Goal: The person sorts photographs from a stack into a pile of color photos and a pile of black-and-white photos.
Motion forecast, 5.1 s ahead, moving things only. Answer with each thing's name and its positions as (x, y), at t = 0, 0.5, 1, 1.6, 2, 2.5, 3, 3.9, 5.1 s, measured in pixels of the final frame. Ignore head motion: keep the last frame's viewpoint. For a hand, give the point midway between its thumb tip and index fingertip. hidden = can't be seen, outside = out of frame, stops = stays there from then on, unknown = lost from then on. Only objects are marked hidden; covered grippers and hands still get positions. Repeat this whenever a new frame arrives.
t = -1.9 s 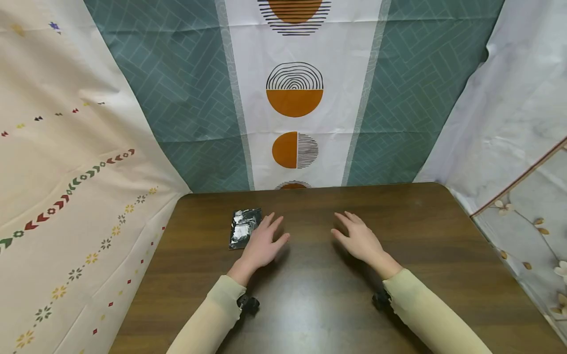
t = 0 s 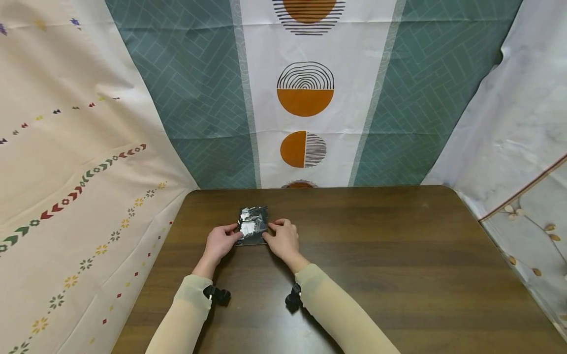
dark black-and-white scene photo: (252, 225) (253, 225) (252, 221) (273, 216) (299, 220) (304, 224) stops
left hand: (237, 230) (237, 229) (235, 223) (258, 220) (284, 224) (290, 227) stops
right hand: (263, 229) (263, 228) (262, 225) (284, 221) (309, 224) (314, 228) stops

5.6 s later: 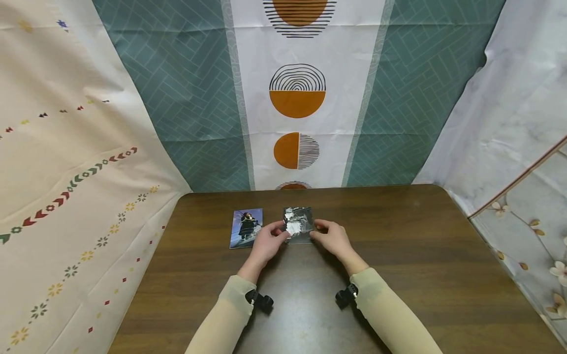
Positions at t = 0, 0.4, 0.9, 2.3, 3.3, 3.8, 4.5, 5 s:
purple photo of a figure in a black dress: (246, 228) (246, 228) (246, 228) (245, 227) (244, 226) (246, 221) (260, 220) (284, 218)
left hand: (284, 229) (273, 231) (248, 231) (229, 234) (229, 230) (231, 227) (244, 226) (268, 225)
right hand: (311, 227) (311, 225) (291, 226) (255, 232) (254, 229) (257, 223) (269, 224) (293, 222)

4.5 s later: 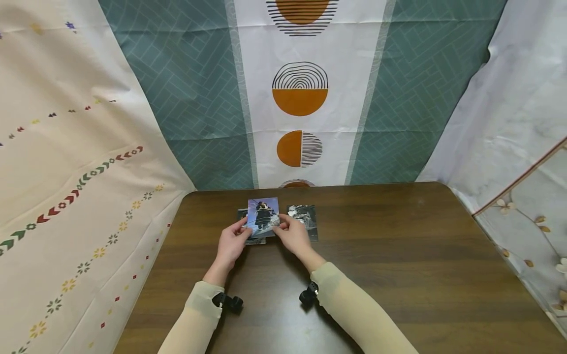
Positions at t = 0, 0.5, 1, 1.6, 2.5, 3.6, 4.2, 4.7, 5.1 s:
purple photo of a figure in a black dress: (263, 217) (287, 215) (317, 214) (344, 214) (350, 219) stops
left hand: (247, 224) (272, 222) (303, 221) (330, 222) (337, 226) stops
right hand: (273, 222) (297, 220) (328, 219) (356, 219) (361, 226) (362, 227) (363, 227) (363, 225) (361, 222)

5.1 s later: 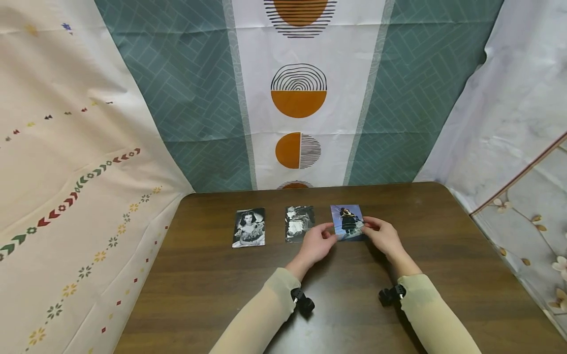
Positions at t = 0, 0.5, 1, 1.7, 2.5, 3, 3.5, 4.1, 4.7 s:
left hand: (333, 231) (311, 230) (281, 230) (249, 234) (232, 235) (232, 234) (233, 235) (232, 231) (234, 229)
right hand: (360, 223) (340, 221) (312, 223) (285, 227) (261, 231) (260, 236) (258, 237) (258, 228) (260, 225)

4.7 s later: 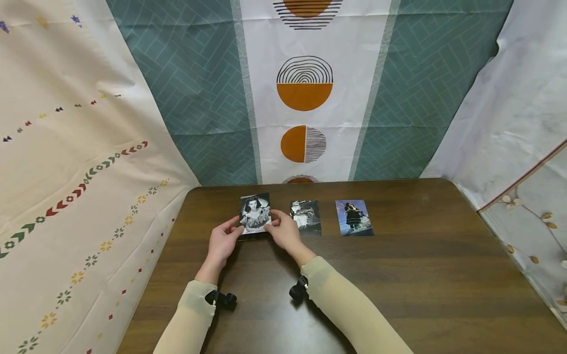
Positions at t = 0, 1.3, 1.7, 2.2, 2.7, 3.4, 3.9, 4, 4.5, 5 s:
black-and-white portrait photo of a woman: (255, 213) (296, 212) (303, 215) stops
left hand: (239, 222) (280, 220) (287, 221) stops
right hand: (265, 218) (306, 217) (313, 220) stops

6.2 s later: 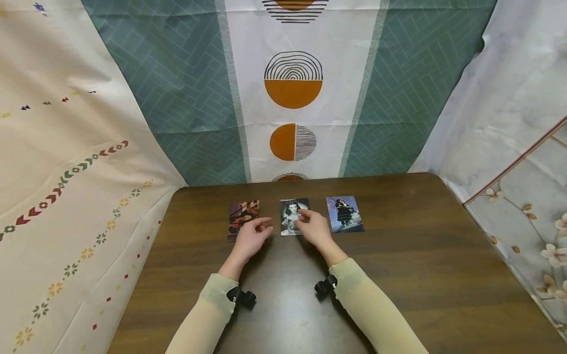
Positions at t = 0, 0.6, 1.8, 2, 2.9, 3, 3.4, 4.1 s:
dark reddish color photo: (244, 219) (244, 219) (244, 220) (244, 220) (243, 213) (243, 213) (244, 213) (259, 212)
left hand: (269, 224) (241, 224) (228, 227) (228, 227) (226, 225) (226, 225) (228, 224) (244, 221)
right hand: (294, 217) (262, 224) (254, 227) (254, 227) (253, 220) (253, 220) (255, 219) (272, 218)

